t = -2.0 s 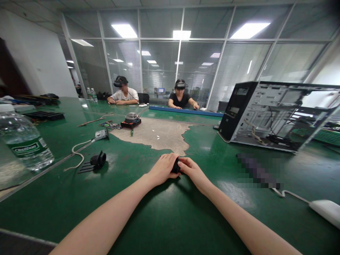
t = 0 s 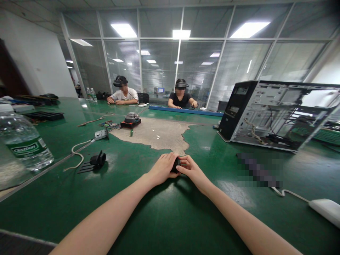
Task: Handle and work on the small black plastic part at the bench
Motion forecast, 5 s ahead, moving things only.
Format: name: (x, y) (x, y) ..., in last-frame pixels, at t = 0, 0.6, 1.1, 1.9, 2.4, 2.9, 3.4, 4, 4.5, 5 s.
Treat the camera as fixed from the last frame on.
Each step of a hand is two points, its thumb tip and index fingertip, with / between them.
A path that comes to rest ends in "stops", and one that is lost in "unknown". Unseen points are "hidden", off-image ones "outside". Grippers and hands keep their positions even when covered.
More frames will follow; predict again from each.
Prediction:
right hand: (178, 166)/(179, 161) (177, 167)/(179, 161) (177, 166)/(178, 161) (179, 164)/(180, 161) (183, 161)/(182, 159) (179, 165)/(179, 162) stops

